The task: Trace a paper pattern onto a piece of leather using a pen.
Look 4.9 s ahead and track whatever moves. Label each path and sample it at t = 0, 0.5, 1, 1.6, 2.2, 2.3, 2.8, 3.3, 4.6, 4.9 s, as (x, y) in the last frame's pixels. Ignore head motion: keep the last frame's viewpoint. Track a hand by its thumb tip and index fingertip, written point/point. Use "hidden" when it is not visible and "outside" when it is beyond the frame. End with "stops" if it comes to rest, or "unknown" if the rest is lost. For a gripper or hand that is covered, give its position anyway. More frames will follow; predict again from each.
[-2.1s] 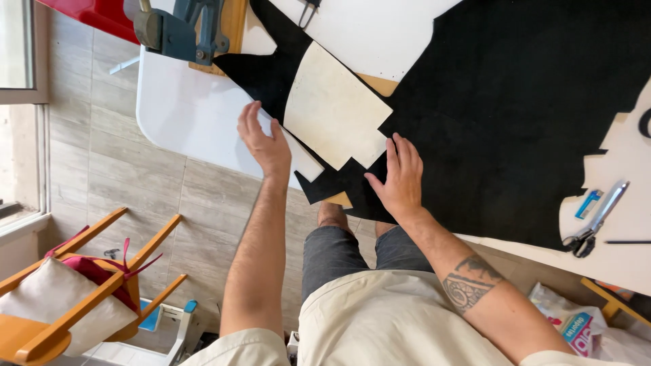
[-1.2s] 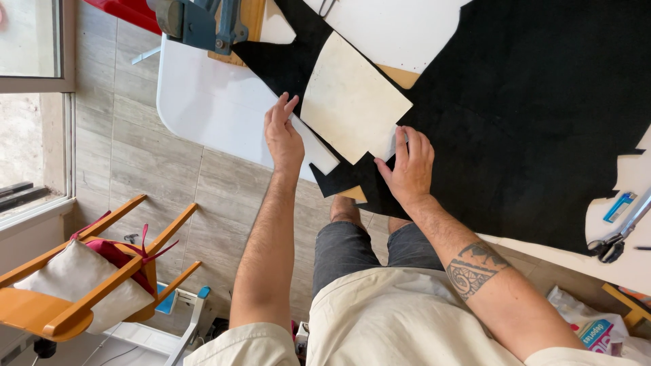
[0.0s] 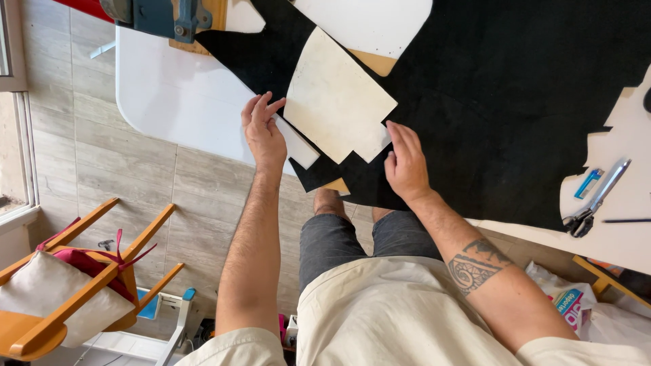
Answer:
large black leather piece: (486, 102) (486, 102) (486, 102) (486, 102) (486, 102) (486, 102) (486, 102) (486, 102) (507, 79) (510, 73)
black pen: (628, 221) (628, 221) (628, 221) (628, 221) (628, 221) (628, 221) (628, 221) (627, 228) outside (646, 202)
metal scissors with black handles: (595, 201) (595, 201) (595, 201) (595, 201) (595, 201) (595, 201) (595, 201) (595, 201) (595, 201) (606, 181)
left hand: (266, 119)/(273, 94) (268, 119)/(275, 95) (269, 119)/(276, 95) (273, 118)/(281, 98) (341, 132)/(328, 103) (350, 137)/(336, 105) (370, 150)/(357, 111) (512, 241)/(534, 217) (527, 197)/(531, 195) (534, 201)/(538, 197)
right hand: (389, 153)/(389, 122) (371, 163)/(390, 128) (373, 164)/(391, 130) (374, 165)/(390, 133) (430, 196)/(454, 171) (458, 195)/(488, 174) (600, 199)/(624, 197) (619, 223)/(618, 234) (639, 197)/outside (622, 206)/(633, 205)

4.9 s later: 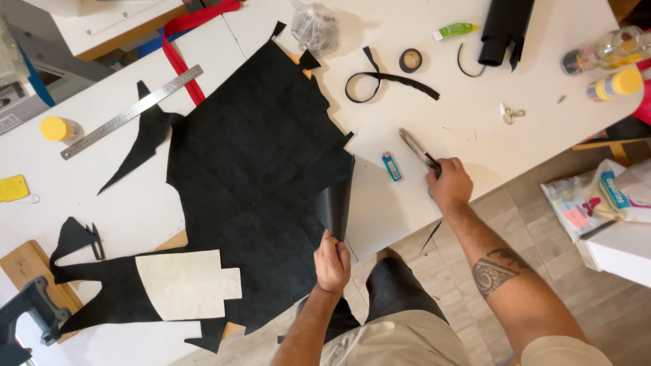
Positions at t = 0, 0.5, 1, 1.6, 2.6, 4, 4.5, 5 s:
cream paper pattern: (187, 285) (187, 285) (187, 285) (187, 285) (187, 285) (164, 275) (167, 270) (171, 265)
large black leather piece: (249, 193) (256, 190) (267, 169) (285, 160) (214, 192) stops
black pen: (433, 163) (388, 160) (409, 115) (364, 89) (227, 220) (187, 253) (186, 256) (191, 257)
metal scissors with black handles: (420, 153) (463, 125) stops
blue lighter: (392, 167) (375, 169) (415, 106) stops
left hand: (341, 244)/(338, 242) (367, 231)/(365, 227) (274, 297)/(248, 312) (159, 332)/(144, 349) (184, 320)/(161, 325) (187, 319)/(172, 316) (185, 319)/(170, 316) (184, 324)/(170, 315)
right hand: (431, 172)/(438, 164) (384, 174)/(390, 161) (400, 126)/(409, 111) (346, 104)/(358, 88) (224, 221)/(222, 216) (186, 250)/(176, 255) (183, 253)/(173, 257) (191, 252)/(177, 256)

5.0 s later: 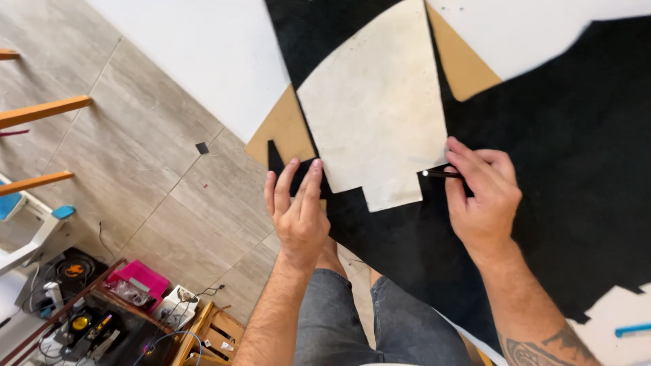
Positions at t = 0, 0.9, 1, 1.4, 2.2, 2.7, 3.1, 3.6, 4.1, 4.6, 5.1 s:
cream paper pattern: (376, 108) (391, 111) stops
black pen: (444, 174) (577, 261) (560, 256) (496, 215) (490, 209) (484, 192) (481, 176) (480, 176) (477, 151) (464, 117) (470, 131)
left hand: (305, 187)/(317, 162) (425, 154)/(437, 118) (438, 144)/(440, 95) (451, 148)/(449, 87) (460, 167)/(444, 89) (453, 149)/(443, 88) (444, 140)/(441, 87) (432, 120)/(421, 71) (442, 116)/(426, 53) (441, 115)/(425, 55) (439, 119)/(423, 58)
right hand: (456, 172)/(451, 154) (562, 244)/(557, 224) (548, 242)/(545, 225) (483, 199)/(490, 192) (477, 192)/(488, 188) (471, 176)/(483, 172) (467, 159)/(479, 154) (468, 156)/(478, 154) (460, 131)/(470, 129) (455, 103)/(466, 98) (454, 110)/(464, 107)

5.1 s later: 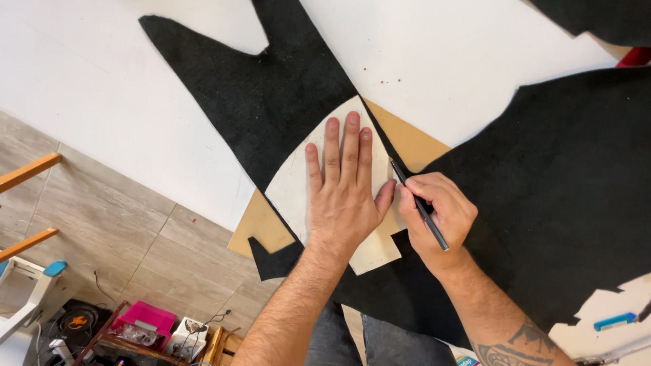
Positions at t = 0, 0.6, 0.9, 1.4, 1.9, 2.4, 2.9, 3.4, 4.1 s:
black pen: (419, 204) (404, 167) (407, 169) (395, 146) (451, 151) (425, 135) (409, 146) (369, 63) (469, 162)
tan backing board: (411, 142) (411, 142) (411, 142) (411, 142) (411, 142) (388, 120) (264, 236) (257, 227) (386, 109)
left hand: (391, 179)/(361, 127) (384, 167)/(363, 133) (385, 166)/(364, 132) (389, 164)/(366, 130) (391, 168)/(364, 130) (373, 186)/(342, 151) (231, 255)/(237, 250) (226, 243)/(230, 241) (234, 243)/(207, 240)
right hand: (400, 182)/(409, 180) (388, 150)/(396, 145) (387, 151)/(396, 147) (378, 130)/(387, 124) (440, 142)/(450, 123) (399, 136)/(405, 123) (386, 138)/(388, 129) (337, 70)/(345, 60) (448, 142)/(449, 120)

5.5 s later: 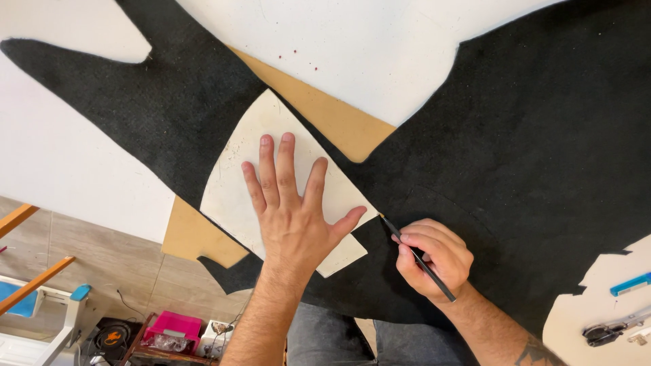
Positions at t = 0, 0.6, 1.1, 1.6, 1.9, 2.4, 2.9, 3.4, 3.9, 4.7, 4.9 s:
black pen: (416, 257) (379, 229) (315, 149) (310, 153) (310, 147) (328, 108) (310, 111) (302, 93) (257, 133) (202, 183) (241, 145)
left hand: (363, 204)/(322, 162) (347, 196)/(310, 156) (315, 168)/(284, 132) (315, 167)/(281, 129) (318, 166)/(280, 129) (314, 172)/(282, 131) (307, 170)/(284, 138) (324, 182)/(280, 130) (331, 190)/(294, 138) (321, 188)/(298, 142) (307, 182)/(287, 151)
right hand: (401, 239)/(405, 234) (362, 211)/(367, 206) (294, 133)/(297, 125) (287, 135)/(292, 128) (290, 131)/(293, 123) (298, 97)/(301, 92) (284, 96)/(286, 97) (276, 84)/(281, 90) (238, 123)/(240, 125) (176, 182)/(177, 177) (210, 145)/(221, 146)

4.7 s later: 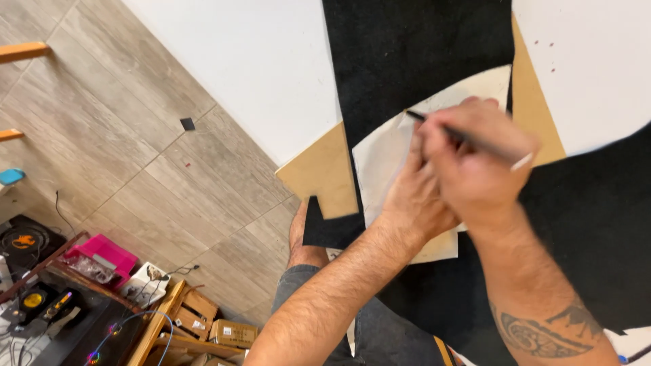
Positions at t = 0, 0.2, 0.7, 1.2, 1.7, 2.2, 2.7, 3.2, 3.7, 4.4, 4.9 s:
black pen: (466, 137) (509, 122) (493, 122) (466, 127) (452, 136) (445, 140) (428, 166) (420, 169) (415, 171) (418, 199) (471, 210)
left hand: (473, 192)/(485, 144) (469, 182)/(474, 146) (478, 209)/(475, 150) (477, 209)/(476, 156) (467, 196)/(477, 152) (471, 201)/(484, 151) (472, 198)/(483, 147) (474, 197)/(482, 141) (476, 194)/(487, 140) (475, 187)/(488, 134) (468, 189)/(461, 138)
right hand: (424, 123)/(437, 119) (465, 107)/(472, 114) (446, 119)/(448, 117) (420, 125)/(423, 124) (403, 138)/(407, 140) (403, 127)/(412, 124) (390, 141)/(397, 145) (383, 153)/(392, 152) (381, 157)/(389, 151) (388, 183)/(394, 179) (464, 189)/(452, 172)

